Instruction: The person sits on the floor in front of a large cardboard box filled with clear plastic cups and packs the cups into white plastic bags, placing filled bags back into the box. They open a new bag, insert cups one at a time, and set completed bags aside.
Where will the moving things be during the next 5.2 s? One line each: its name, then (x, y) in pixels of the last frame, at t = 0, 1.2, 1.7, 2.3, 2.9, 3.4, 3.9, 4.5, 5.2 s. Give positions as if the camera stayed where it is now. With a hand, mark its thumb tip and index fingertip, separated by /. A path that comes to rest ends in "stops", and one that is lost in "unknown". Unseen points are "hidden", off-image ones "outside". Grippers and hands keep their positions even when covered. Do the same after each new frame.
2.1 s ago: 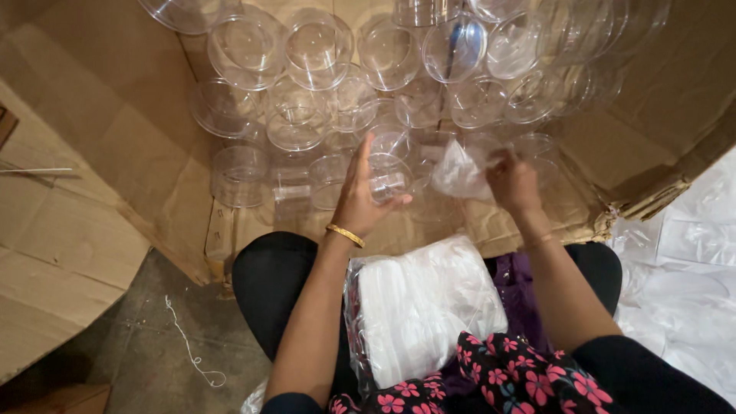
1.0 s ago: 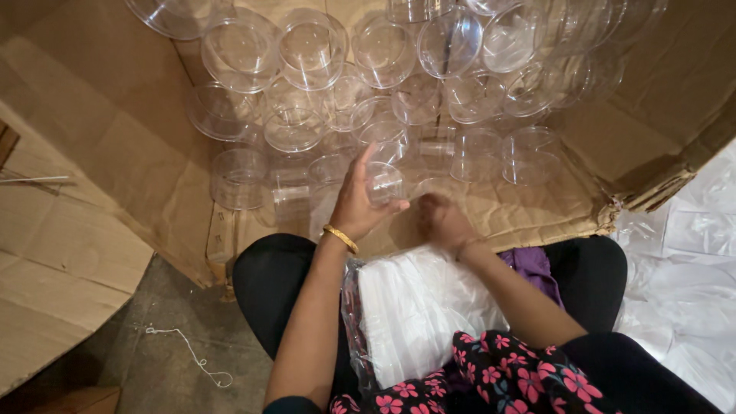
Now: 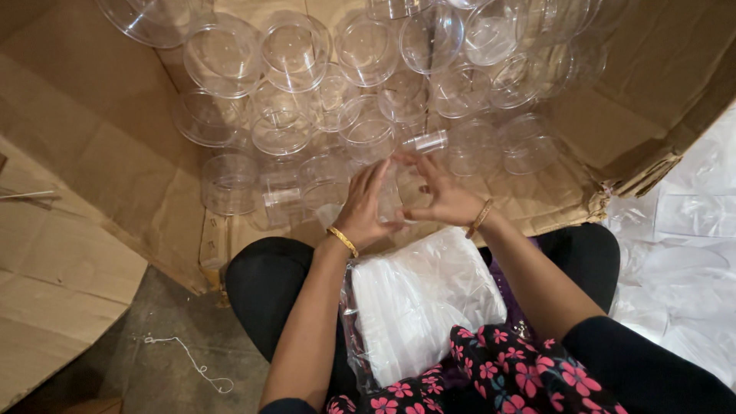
clear plastic cup: (398, 193) (410, 196) (449, 185) (455, 184) (461, 183) (461, 183) (461, 183) (461, 183) (449, 189)
thin white plastic bag: (330, 216) (330, 216) (367, 226) (399, 214) (422, 204) (413, 213) (409, 240) (441, 210) (443, 182)
left hand: (404, 228)/(387, 158) (405, 214)/(392, 165) (361, 216)/(357, 216) (383, 195)/(393, 191) (389, 186)/(404, 187) (392, 194)/(396, 188) (398, 188)/(400, 187) (392, 222)/(396, 209) (411, 185)/(412, 187)
right hand: (400, 216)/(396, 154) (418, 217)/(423, 162) (429, 194)/(432, 175) (423, 174)/(429, 179) (374, 263)/(376, 254) (401, 206)/(424, 167) (413, 213)/(411, 188) (533, 221)/(515, 228) (475, 169)/(475, 165)

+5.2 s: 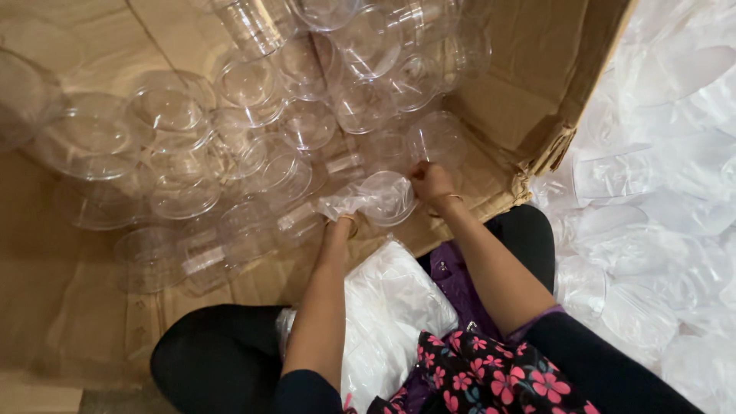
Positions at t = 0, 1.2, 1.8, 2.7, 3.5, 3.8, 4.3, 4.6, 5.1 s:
clear plastic cup: (386, 198) outside hidden hidden hidden hidden hidden hidden hidden
thin white plastic bag: (370, 199) outside hidden hidden hidden hidden hidden hidden hidden
heap of bagged plastic cups: (650, 207) outside outside (715, 172) outside outside outside (706, 210) (638, 203)
left hand: (352, 200)/(355, 202) (569, 304)/(613, 249) (601, 288)/(633, 240) (630, 215)/(658, 200) (577, 178)/(587, 117) (564, 209)/(589, 158) (564, 220)/(590, 187) (446, 174)/(457, 152) (355, 256)/(359, 250)
right hand: (404, 174)/(404, 169) outside (598, 284)/(660, 275) outside (613, 204)/(625, 202) (664, 178)/(675, 168) (574, 290)/(595, 265) (633, 227)/(649, 226) (453, 219)/(451, 207)

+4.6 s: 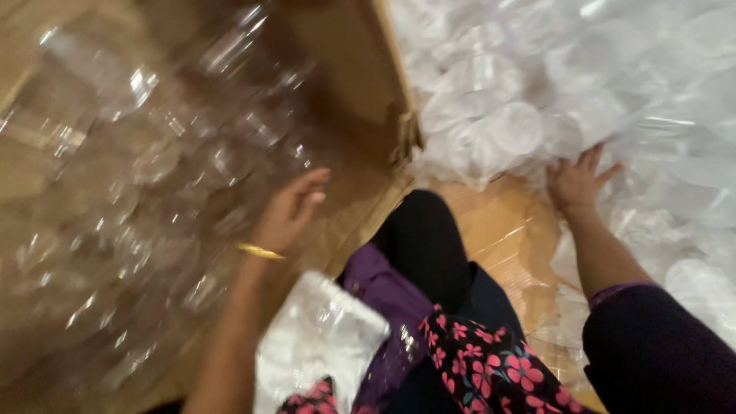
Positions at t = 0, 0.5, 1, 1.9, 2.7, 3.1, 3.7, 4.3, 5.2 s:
packet of white plastic bags: (316, 345) (316, 345) (317, 341) (314, 341) (308, 347) (304, 355) (354, 361) (347, 353) (347, 353)
bunch of white plastic bags: hidden hidden hidden hidden hidden (317, 325) (265, 262) (265, 311) (246, 311)
heap of bagged plastic cups: (587, 127) (466, 157) stops
left hand: (321, 194)/(325, 169) (291, 293)/(295, 285) (293, 306)/(286, 317) (288, 305)/(299, 308) (285, 299)/(294, 272) (319, 339)/(330, 285) (319, 321)/(331, 298) (218, 283)/(217, 268) (199, 261)/(194, 257)
right hand: (542, 159)/(558, 152) (353, 230)/(349, 218) (339, 357)/(310, 353) (326, 320)/(294, 298) (308, 322)/(302, 317) (312, 316)/(307, 304) (286, 156)/(286, 154) (299, 291)/(310, 278) (232, 240)/(230, 236)

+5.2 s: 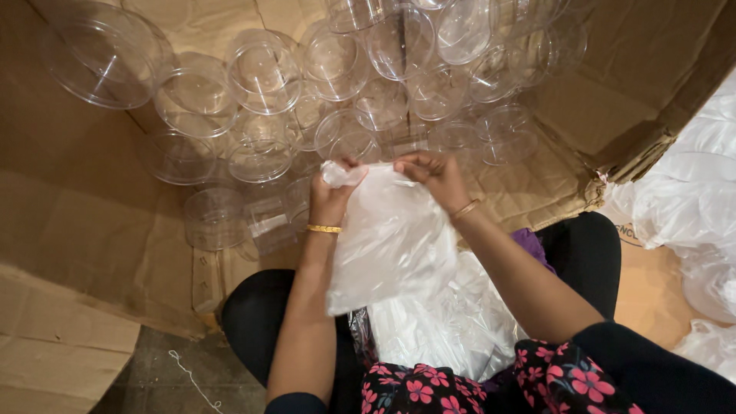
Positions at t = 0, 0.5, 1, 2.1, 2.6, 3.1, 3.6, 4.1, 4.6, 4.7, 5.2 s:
bunch of white plastic bags: (374, 236) (374, 237) (371, 266) (340, 218) (333, 232) (370, 232) (391, 240) (387, 249) (352, 270) (342, 262) (303, 240)
clear plastic cup: (346, 136) (346, 136) (346, 136) (352, 144) (425, 237) hidden hidden hidden hidden hidden hidden
thin white plastic bag: (397, 236) (350, 197) (398, 203) (339, 153) (422, 231) hidden hidden hidden hidden hidden hidden
clear plastic cup: (385, 200) (385, 200) (385, 200) (385, 200) (385, 200) (385, 200) (385, 200) (385, 200) (385, 200) (385, 200) (402, 210)
thin white plastic bag: hidden hidden hidden hidden hidden hidden (418, 236) (413, 245) (415, 241) (407, 237) (391, 223)
left hand: (362, 171)/(355, 165) (355, 186)/(352, 186) (330, 182)/(336, 191) (333, 146)/(327, 143) (396, 176)/(395, 165) (428, 211)/(421, 204) (401, 187)/(398, 186) (401, 200)/(400, 197) (372, 221)/(362, 227) (366, 217)/(351, 218) (371, 179)/(370, 163)
right hand: (400, 168)/(396, 164) (400, 164)/(397, 154) (464, 155)/(442, 160) (391, 131)/(386, 125) (480, 220)/(463, 223) outside (435, 271)/(427, 260) (421, 211)/(420, 204) (474, 218)/(457, 223) (458, 209)/(444, 215) (418, 198)/(422, 188)

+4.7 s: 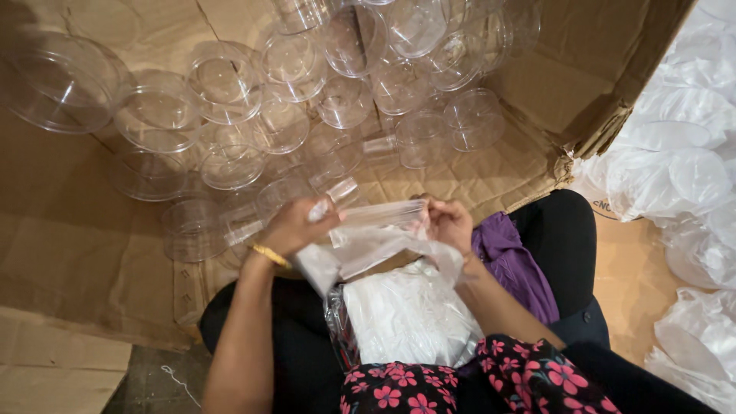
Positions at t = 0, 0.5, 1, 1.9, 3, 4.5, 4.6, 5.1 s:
bunch of white plastic bags: (322, 262) (285, 244) (314, 241) (316, 258) (429, 217) (425, 230) (430, 227) (387, 181)
clear plastic cup: (338, 191) (369, 206) (392, 219) (393, 209) hidden hidden hidden hidden
thin white plastic bag: (385, 232) (372, 219) (393, 225) (389, 212) hidden hidden hidden hidden
thin white plastic bag: hidden hidden hidden hidden hidden (484, 231) (495, 236) (476, 166)
left hand: (341, 216)/(328, 219) (347, 178)/(346, 162) (365, 189)/(371, 173) (372, 205)/(364, 199) (434, 149)/(446, 159) (452, 164)/(458, 170) (448, 161)/(452, 168) (445, 121)/(439, 122)
right hand: (433, 200)/(420, 207) (397, 192)/(400, 183) (425, 195)/(421, 193) (413, 190)/(412, 181) outside (552, 144)/(542, 165) (561, 144)/(543, 160) (503, 109)/(501, 102)

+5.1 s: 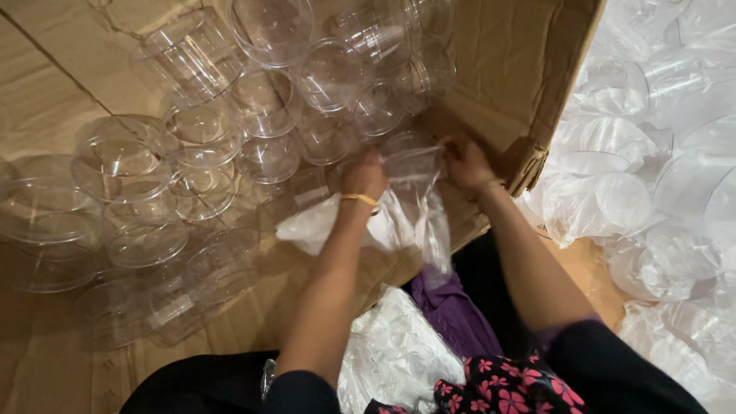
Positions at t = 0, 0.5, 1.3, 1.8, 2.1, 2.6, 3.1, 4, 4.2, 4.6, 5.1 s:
bunch of white plastic bags: (333, 224) (321, 286) (353, 277) (385, 276) (384, 274) (384, 267) (350, 276) (339, 266) (280, 238) (304, 275) (305, 282)
clear plastic cup: (411, 161) (406, 250) (438, 238) (511, 236) hidden hidden hidden hidden hidden hidden hidden
thin white plastic bag: (420, 201) (412, 273) (432, 241) (510, 236) hidden hidden hidden hidden hidden hidden hidden
clear plastic cup: (356, 185) (356, 185) (356, 185) (356, 185) (356, 185) (356, 185) (356, 185) (356, 185) (366, 184) (381, 233) (363, 228)
thin white plastic bag: hidden hidden hidden hidden hidden hidden (385, 263) (394, 253) (385, 225) (397, 249) (359, 229)
left hand: (384, 158)/(379, 159) (373, 239)/(373, 229) (384, 218)/(383, 224) (402, 210)/(399, 206) (395, 210)/(401, 215) (401, 197)/(396, 198) (388, 205)/(389, 201) (352, 196)/(341, 194) (341, 186)/(339, 184) (352, 219)/(349, 206) (332, 233)/(332, 233)
right hand: (436, 146)/(435, 138) (433, 226)/(429, 212) (458, 187)/(442, 192) (575, 216)/(559, 209) outside (412, 220)/(411, 213) (407, 218)/(408, 213) (426, 189)/(418, 187) (393, 175)/(383, 165) (400, 215)/(392, 202) (384, 213)/(381, 205)

